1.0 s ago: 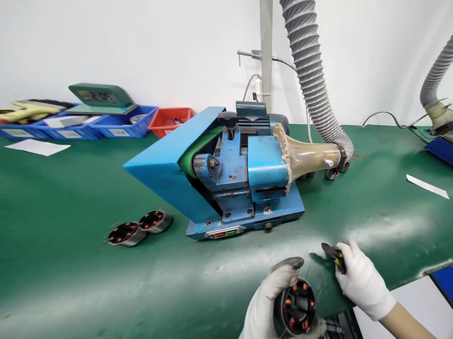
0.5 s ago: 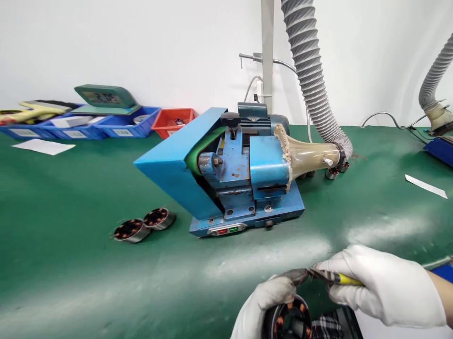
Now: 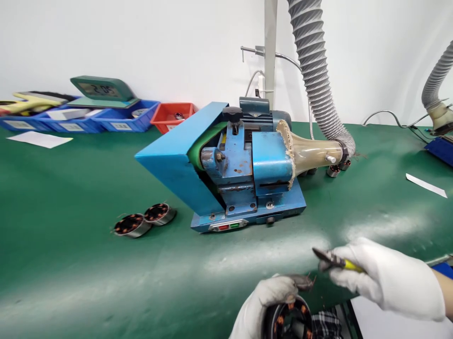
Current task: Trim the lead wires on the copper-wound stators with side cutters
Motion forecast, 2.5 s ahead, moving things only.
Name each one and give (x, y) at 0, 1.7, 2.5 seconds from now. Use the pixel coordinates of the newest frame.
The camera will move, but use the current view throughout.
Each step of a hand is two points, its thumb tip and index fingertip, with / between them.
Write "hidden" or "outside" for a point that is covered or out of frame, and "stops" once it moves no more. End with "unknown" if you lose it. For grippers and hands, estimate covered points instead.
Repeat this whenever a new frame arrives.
copper-wound stator in metal ring: (290, 322) (293, 307) (302, 285)
yellow-handled side cutters: (340, 262) (345, 271) (356, 238)
left hand: (296, 276)/(298, 274) outside/(301, 279) (314, 268)/(313, 247)
right hand: (333, 279)/(339, 288) (325, 278)/(331, 283) (287, 306)/(297, 259)

